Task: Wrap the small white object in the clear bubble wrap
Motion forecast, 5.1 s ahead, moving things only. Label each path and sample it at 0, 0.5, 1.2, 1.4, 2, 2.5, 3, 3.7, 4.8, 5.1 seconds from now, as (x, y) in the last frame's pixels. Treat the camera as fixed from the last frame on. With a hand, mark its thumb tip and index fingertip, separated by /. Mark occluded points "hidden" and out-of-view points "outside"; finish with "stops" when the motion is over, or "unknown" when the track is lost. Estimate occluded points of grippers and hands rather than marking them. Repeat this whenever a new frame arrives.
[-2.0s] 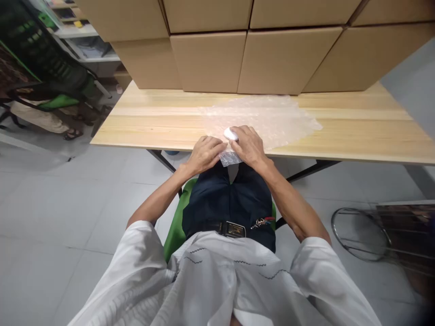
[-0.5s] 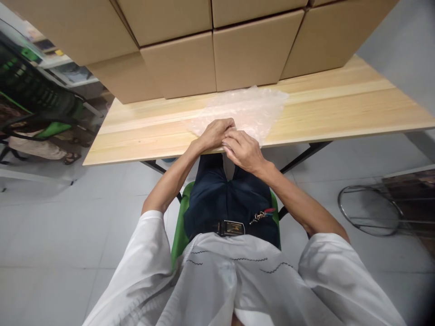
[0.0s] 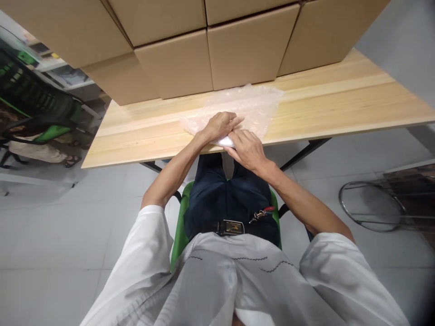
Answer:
small white object: (227, 141) (239, 135) (243, 136) (243, 136) (236, 137) (232, 145) (235, 141) (238, 136) (236, 130) (235, 131)
clear bubble wrap sheet: (238, 112) (237, 113) (241, 111) (241, 111) (238, 111) (224, 119) stops
left hand: (244, 118)/(233, 128) (239, 139)/(242, 127) (245, 135)/(248, 125) (243, 133)/(249, 125) (238, 129)/(247, 126) (232, 153)/(232, 136) (228, 145)/(230, 140) (234, 141)/(231, 141) (204, 142)/(204, 134) (199, 130)/(194, 131)
right hand: (225, 146)/(225, 138) (235, 141)/(234, 132) (257, 130)/(248, 123) (259, 131)/(252, 125) (235, 140)/(231, 135) (232, 150)/(226, 140) (239, 145)/(230, 138) (241, 140)/(235, 136) (246, 128)/(243, 129) (245, 127)/(242, 127)

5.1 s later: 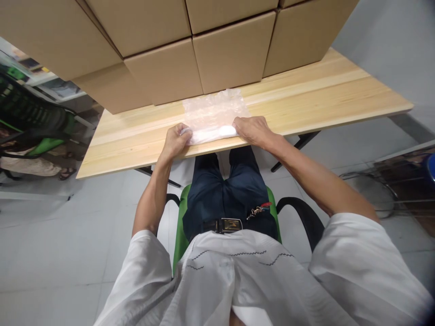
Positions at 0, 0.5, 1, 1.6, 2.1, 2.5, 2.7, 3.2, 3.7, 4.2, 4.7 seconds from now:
small white object: (226, 131) (230, 131) (234, 130) (236, 131) (231, 132) (227, 132) (226, 132) (225, 125) (224, 123) (228, 125) (229, 126)
left hand: (191, 133)/(187, 134) (229, 134)/(223, 115) (241, 148)/(234, 124) (237, 149)/(235, 125) (236, 150)/(234, 126) (231, 147)/(225, 126) (222, 143)/(220, 129) (212, 127)/(211, 130) (200, 120)/(197, 125) (219, 130)/(221, 118) (225, 133)/(225, 124)
right hand: (236, 127)/(234, 127) (236, 127)/(234, 126) (239, 122)/(239, 120) (246, 119)/(247, 116) (232, 134)/(225, 122) (233, 138)/(227, 126) (232, 138)/(226, 129) (232, 125)/(233, 131) (230, 116)/(232, 120) (228, 117)/(232, 123) unknown

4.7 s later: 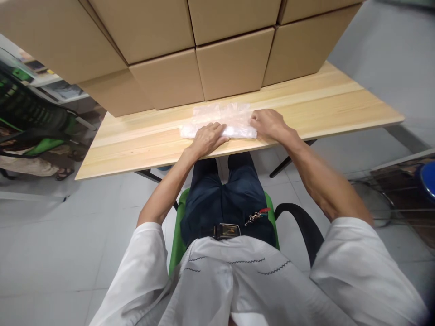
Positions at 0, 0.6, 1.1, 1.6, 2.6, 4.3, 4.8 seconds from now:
small white object: (229, 131) (221, 132) (225, 125) (222, 123) hidden hidden hidden
clear bubble wrap sheet: (220, 122) (219, 121) (221, 119) (220, 121) (215, 119) (209, 109) (215, 116)
left hand: (226, 138)/(225, 129) (219, 138)/(221, 126) (220, 123)/(217, 130) (217, 119)/(218, 122) (223, 125)/(221, 115) (209, 101)/(218, 100) (216, 100)/(212, 106)

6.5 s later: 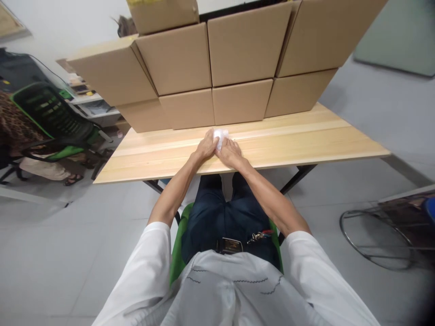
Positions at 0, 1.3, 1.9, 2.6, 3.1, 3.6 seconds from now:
left hand: (221, 136)/(216, 131) (231, 138)/(231, 134) (239, 142)/(234, 140) (216, 149)/(209, 164) (199, 140)/(195, 160) (198, 141)/(194, 161)
right hand: (215, 149)/(222, 138) (242, 150)/(238, 155) (241, 153)/(238, 157) (246, 151)/(243, 157) (246, 153)/(245, 159) (245, 154)/(245, 160)

